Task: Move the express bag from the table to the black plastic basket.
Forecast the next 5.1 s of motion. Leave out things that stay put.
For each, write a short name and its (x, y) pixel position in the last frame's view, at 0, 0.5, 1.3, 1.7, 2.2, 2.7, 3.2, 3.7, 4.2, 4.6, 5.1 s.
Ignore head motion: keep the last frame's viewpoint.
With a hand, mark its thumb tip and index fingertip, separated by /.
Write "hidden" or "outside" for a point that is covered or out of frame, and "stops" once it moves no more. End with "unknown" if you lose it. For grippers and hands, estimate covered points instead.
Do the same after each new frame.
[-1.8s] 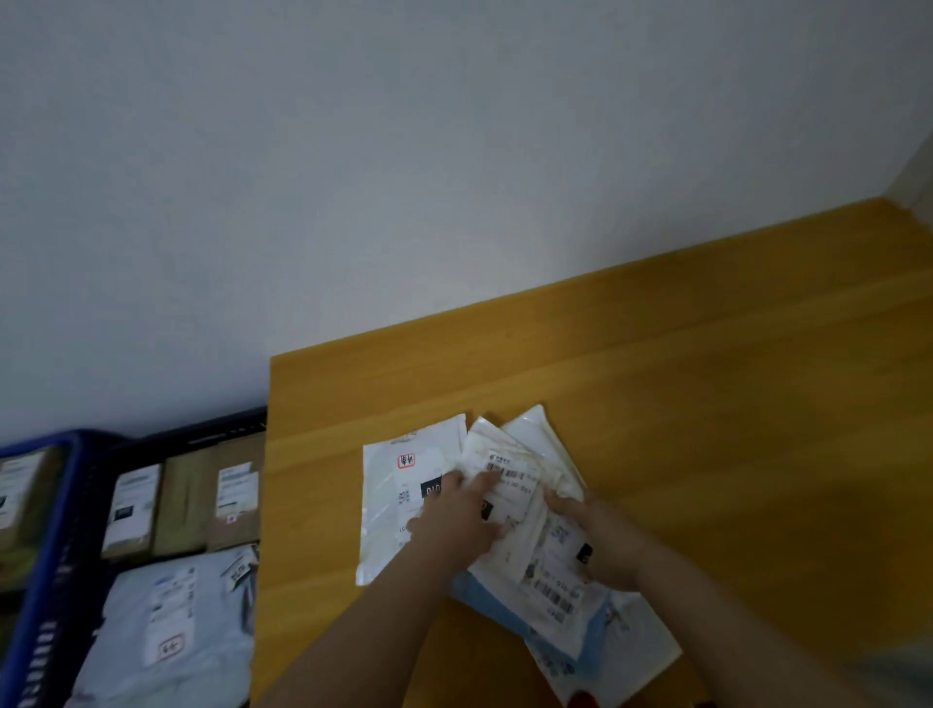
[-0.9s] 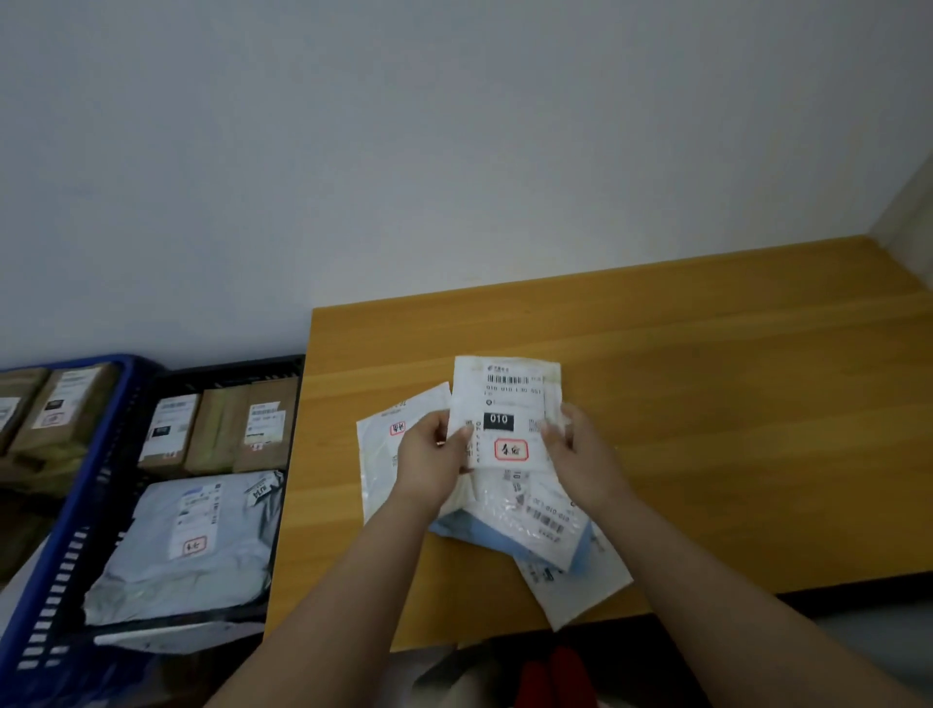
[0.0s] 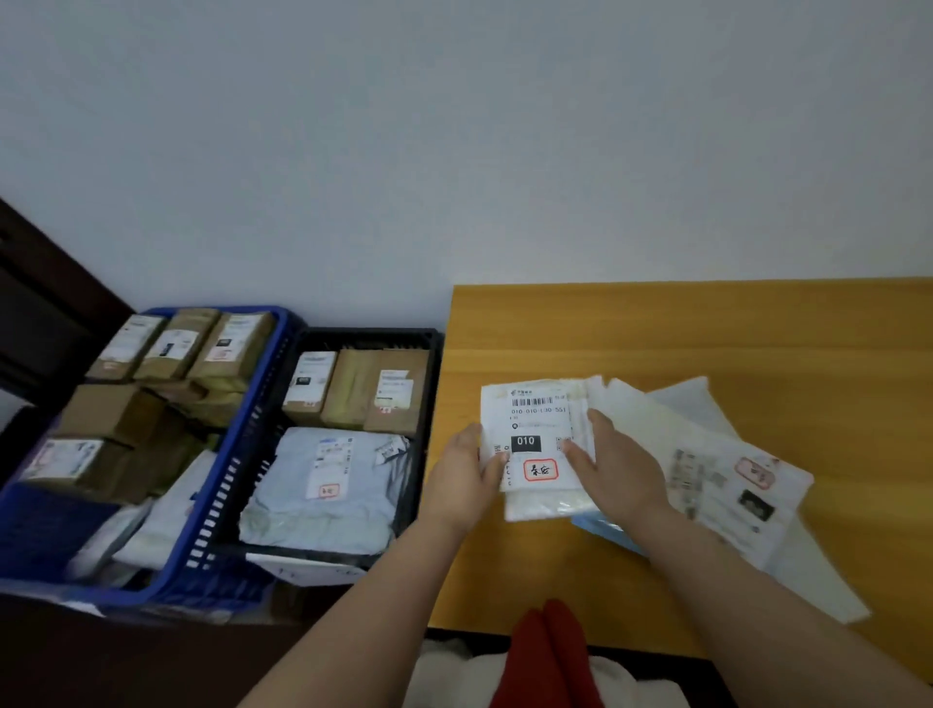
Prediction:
small white express bag: (536, 435) (368, 478) (365, 498) stops
squarish white express bag: (551, 502) (551, 502) (551, 502) (551, 502) (544, 447) (476, 406) (407, 364) (345, 442) (303, 478) (158, 477) (98, 513)
left hand: (506, 447)/(493, 428) (293, 462)/(287, 444) (346, 462)/(356, 441) (468, 477)/(472, 448) (494, 499)/(504, 455) (449, 371)/(445, 373) (365, 345)/(370, 342) (309, 448)/(300, 414) (262, 501)/(249, 466) (134, 503)/(126, 467) (75, 531)/(71, 500)
right hand: (562, 433)/(588, 407) (337, 465)/(365, 461) (399, 471)/(416, 454) (562, 498)/(594, 467) (575, 457)/(602, 445) (534, 389)/(561, 355) (430, 375)/(464, 362) (358, 456)/(398, 416) (321, 487)/(343, 448) (164, 493)/(191, 452) (110, 530)/(149, 490)

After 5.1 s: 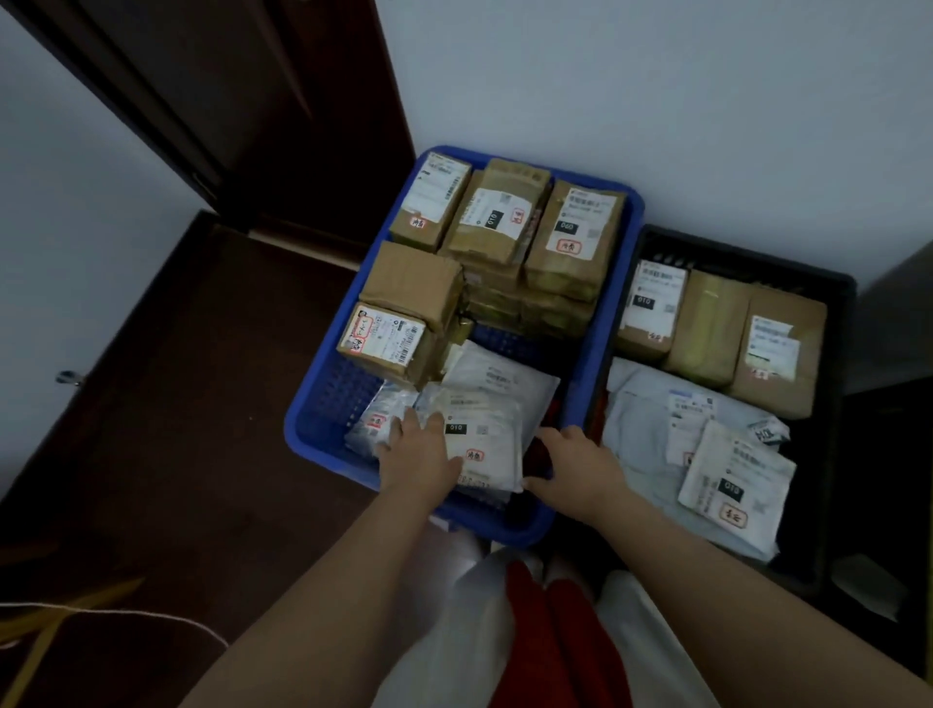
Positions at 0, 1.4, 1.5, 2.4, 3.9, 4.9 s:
squarish white express bag: (475, 436) hidden hidden hidden (515, 437) (515, 437)
glossy white express bag with two labels: hidden outside outside outside (762, 476) (701, 467)
left hand: (459, 455)/(435, 408) outside outside outside (719, 484)/(721, 436) outside
right hand: (518, 476)/(535, 427) outside outside outside (886, 538)/outside outside

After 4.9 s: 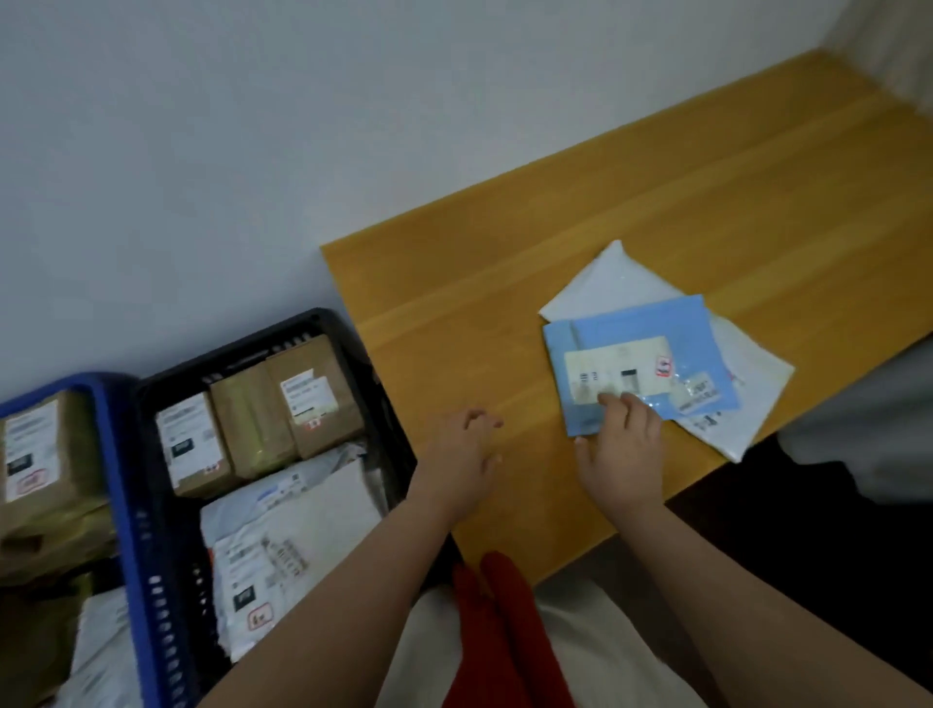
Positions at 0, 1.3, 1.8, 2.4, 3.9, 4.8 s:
blue express bag: (637, 366) (548, 312) (496, 366) (426, 457) (255, 552) (255, 552)
long white express bag: (733, 372) (733, 372) (733, 372) (733, 372) (682, 335) (566, 393)
left hand: (497, 446)/(501, 413) (543, 357)/(505, 359) (457, 370)/(445, 349) (386, 483)/(361, 459) (578, 419)/(574, 377) (548, 432)/(554, 377)
right hand: (581, 437)/(606, 396) (608, 332)/(620, 330) (561, 350)/(552, 350) (457, 438)/(470, 409) (644, 426)/(663, 395) (677, 404)/(682, 378)

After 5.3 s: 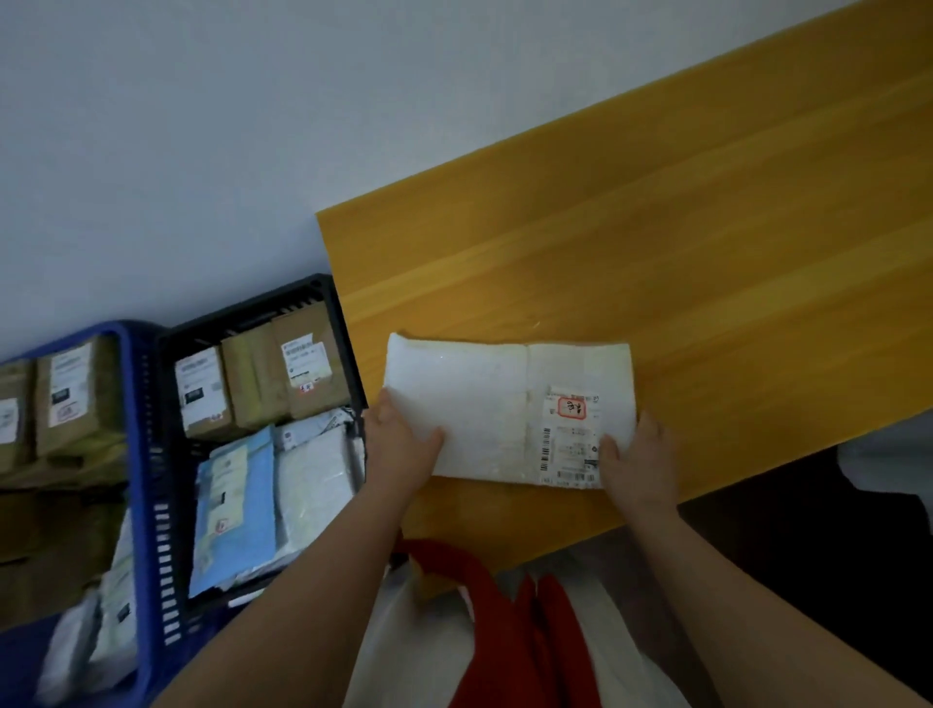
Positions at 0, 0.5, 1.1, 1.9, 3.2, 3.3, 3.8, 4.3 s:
long white express bag: (510, 412) (440, 445) (267, 510) (287, 501) (119, 627) (119, 627) (216, 535) (299, 493)
left hand: (441, 423)/(382, 389) (352, 483)/(300, 455) (186, 552)/(145, 516) (253, 554)/(228, 502) (39, 570)/(43, 501) (35, 569)/(41, 497) (157, 532)/(148, 478) (265, 526)/(227, 473)
right hand: (603, 435)/(633, 416) (505, 452)/(535, 424) (315, 502)/(343, 459) (289, 525)/(314, 463) (114, 544)/(155, 497) (109, 535)/(150, 489) (227, 494)/(256, 454) (273, 521)/(310, 445)

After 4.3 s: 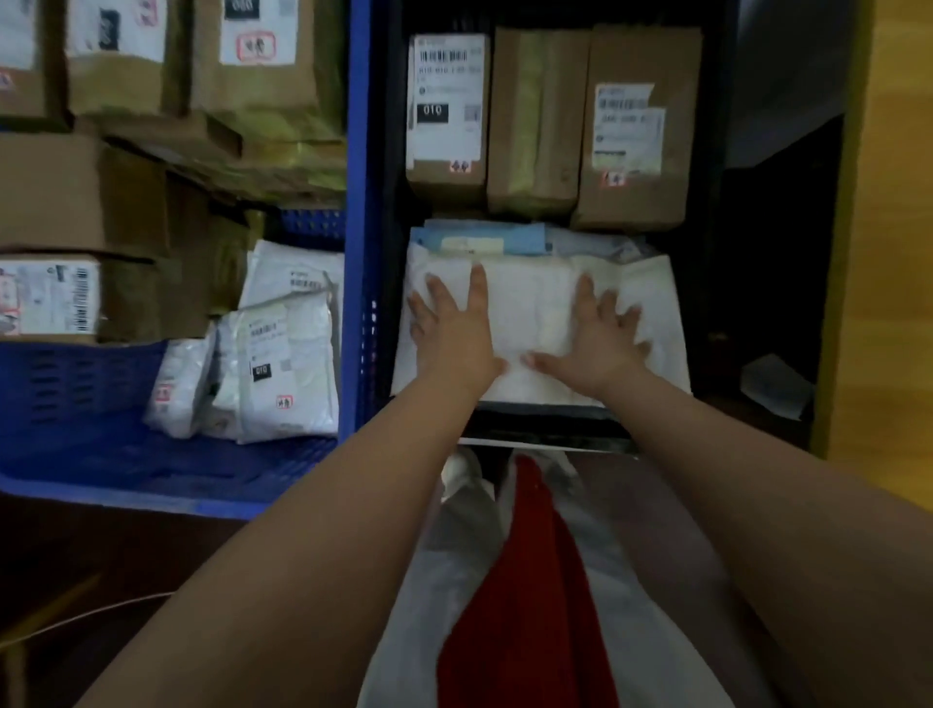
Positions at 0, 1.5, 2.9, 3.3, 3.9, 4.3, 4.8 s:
left hand: (507, 359)/(472, 263) (483, 348)/(483, 271) (497, 302)/(494, 233) (506, 195)/(515, 106) (500, 196)/(513, 107) (522, 200)/(498, 152) (511, 340)/(503, 276)
right hand: (517, 356)/(587, 271) (513, 345)/(579, 283) (556, 302)/(612, 251) (585, 217)/(580, 126) (581, 222)/(575, 123) (549, 217)/(602, 154) (531, 342)/(555, 271)

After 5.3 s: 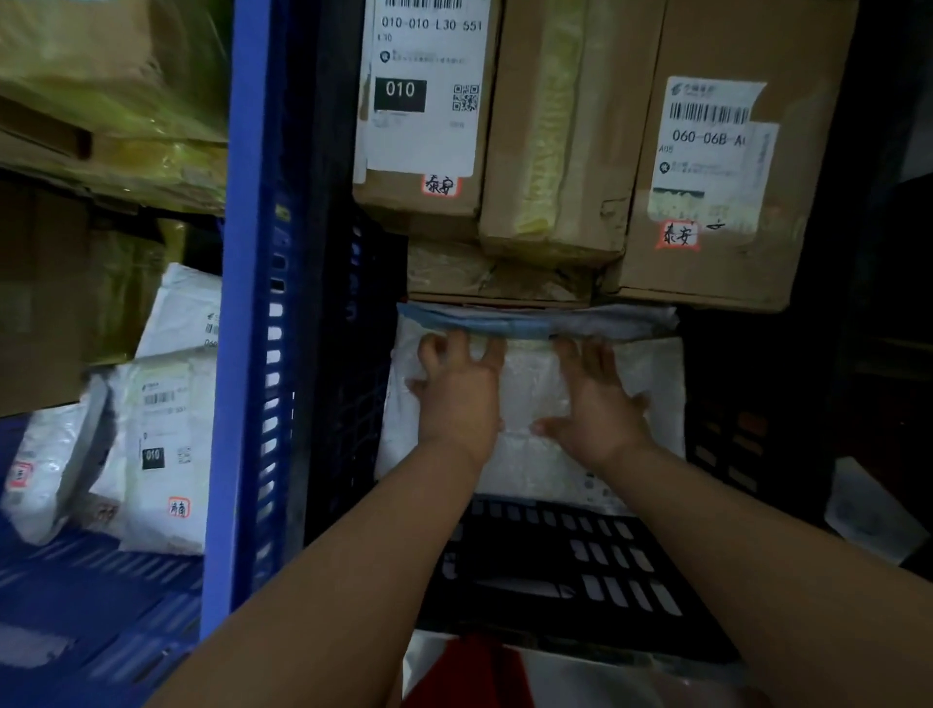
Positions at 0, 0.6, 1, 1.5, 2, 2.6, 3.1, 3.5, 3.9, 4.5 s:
long white express bag: (532, 416) (543, 425) (567, 427) (567, 427) (567, 427) hidden hidden hidden hidden hidden
left hand: (497, 416)/(499, 330) (482, 440)/(489, 358) (477, 393)/(500, 319) (184, 375)/(172, 311) (113, 517)/(107, 418) (212, 471)/(209, 384) (233, 446)/(212, 375) (170, 470)/(175, 392) (213, 456)/(231, 372) (221, 442)/(243, 371)
right hand: (528, 419)/(562, 327) (530, 444)/(579, 339) (490, 390)/(527, 303) (180, 322)/(193, 228) (136, 475)/(157, 363) (241, 448)/(268, 355) (250, 432)/(272, 357) (209, 463)/(259, 369) (245, 485)/(284, 389) (254, 473)/(297, 388)

